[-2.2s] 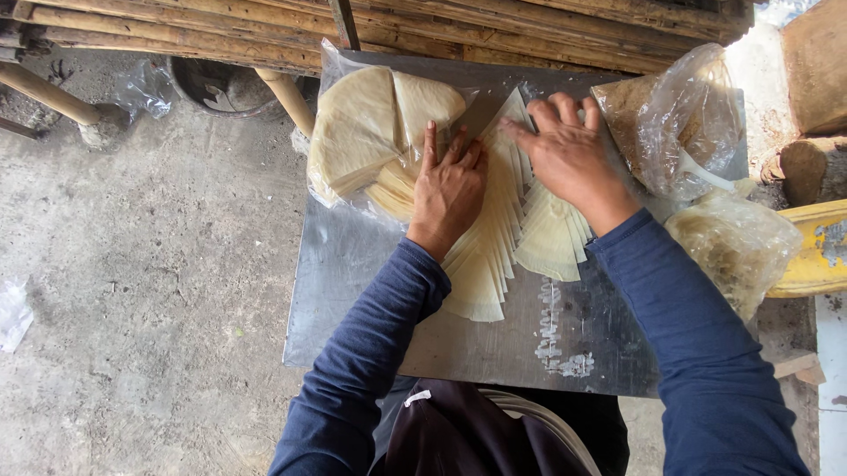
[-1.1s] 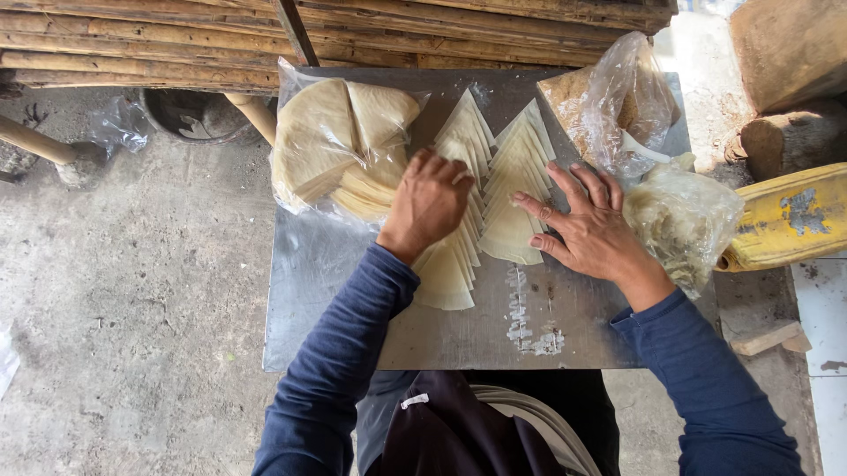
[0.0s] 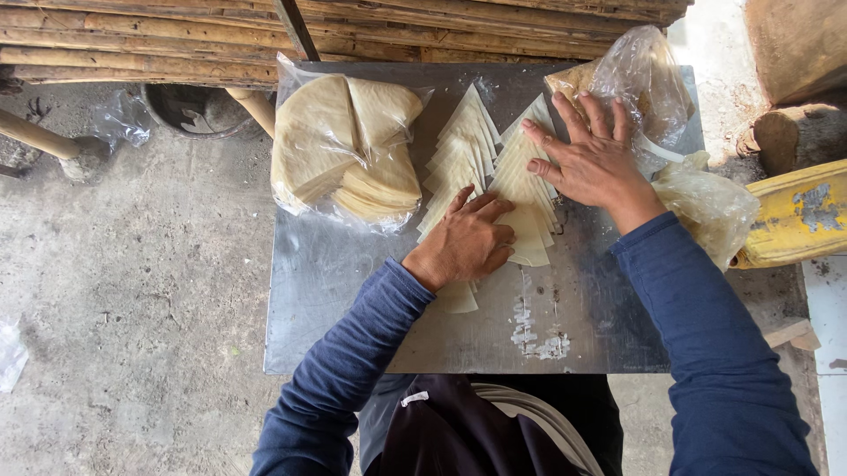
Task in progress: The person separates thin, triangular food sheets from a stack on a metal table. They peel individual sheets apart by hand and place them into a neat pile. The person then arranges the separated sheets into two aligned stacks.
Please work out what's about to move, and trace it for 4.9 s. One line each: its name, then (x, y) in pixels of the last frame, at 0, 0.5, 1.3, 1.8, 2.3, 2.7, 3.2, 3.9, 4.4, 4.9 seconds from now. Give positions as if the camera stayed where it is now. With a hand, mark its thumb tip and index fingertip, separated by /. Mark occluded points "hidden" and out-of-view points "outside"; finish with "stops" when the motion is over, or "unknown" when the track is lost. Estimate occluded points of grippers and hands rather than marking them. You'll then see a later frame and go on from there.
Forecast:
triangular pastry sheet: (458, 299) (458, 299) (458, 299) (458, 299) (458, 299) (458, 299) (458, 299) (458, 299) (458, 299) (422, 298)
left hand: (507, 254)/(503, 246) (508, 250)/(504, 243) (513, 249)/(508, 240) (497, 230)/(504, 222) (485, 228)/(492, 212) (485, 226)/(495, 217) (490, 225)/(496, 217) (489, 218)/(502, 209) (422, 251)/(420, 234) (408, 296)/(398, 294)
right hand: (529, 163)/(525, 127) (514, 155)/(531, 102) (568, 82)/(551, 79) (634, 218)/(555, 221) (544, 244)/(499, 234) (515, 287)/(525, 236) (511, 295)/(528, 243) (528, 295)/(541, 257) (480, 323)/(485, 295) (421, 326)/(426, 290)

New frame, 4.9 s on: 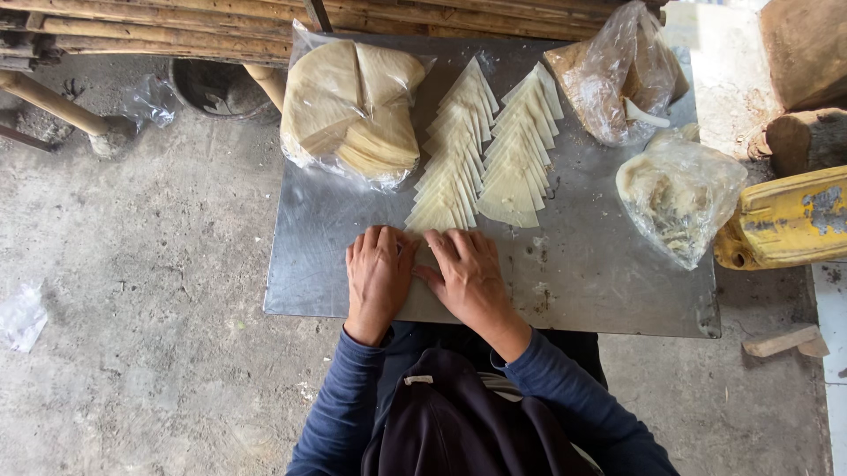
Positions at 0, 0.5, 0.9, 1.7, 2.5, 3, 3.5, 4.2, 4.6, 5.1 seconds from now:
triangular pastry sheet: (423, 249) (428, 235) (523, 224) (519, 283) stops
white plastic spoon: (643, 116) (643, 116) (643, 116) (643, 116) (643, 116) (643, 116) (639, 117) (624, 110) stops
left hand: (411, 247)/(402, 244) (429, 238)/(410, 218) (436, 245)/(431, 235) (497, 305)/(500, 290) (511, 314)/(503, 292) (508, 314)/(501, 294) (497, 299)/(479, 288) (500, 291)/(489, 283) (577, 161)/(555, 155) (585, 80)/(567, 71)
right hand: (421, 273)/(427, 237) (438, 253)/(443, 236) (538, 217)/(537, 212) (519, 315)/(519, 290) (525, 295)/(520, 267) (533, 294)/(537, 264) (648, 135)/(663, 121) (642, 122)/(649, 132) (647, 86)/(669, 83) (662, 94)/(667, 87)

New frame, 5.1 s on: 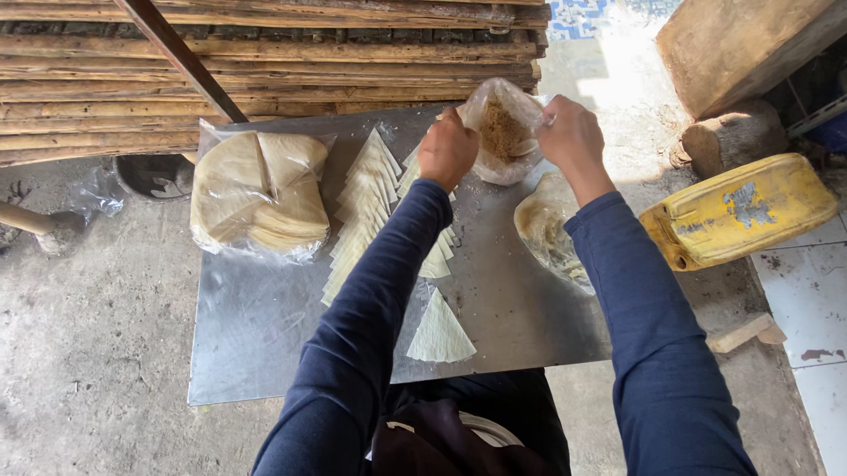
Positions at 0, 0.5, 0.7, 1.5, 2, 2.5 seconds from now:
white plastic spoon: (527, 141) (527, 141) (527, 141) (523, 146) (534, 143) (481, 259)
plastic bag of brown filling: (502, 131) (496, 123) (491, 137) (484, 143) stops
left hand: (471, 126)/(455, 119) (459, 109)/(445, 107) (450, 152)/(438, 152) (404, 289)/(390, 282) (402, 338)/(385, 333) (405, 351)/(386, 338)
right hand: (544, 128)/(548, 121) (550, 116)/(556, 111) (531, 139)/(559, 107) (535, 153)/(532, 152) (561, 156)/(555, 154) (514, 279)/(508, 278)

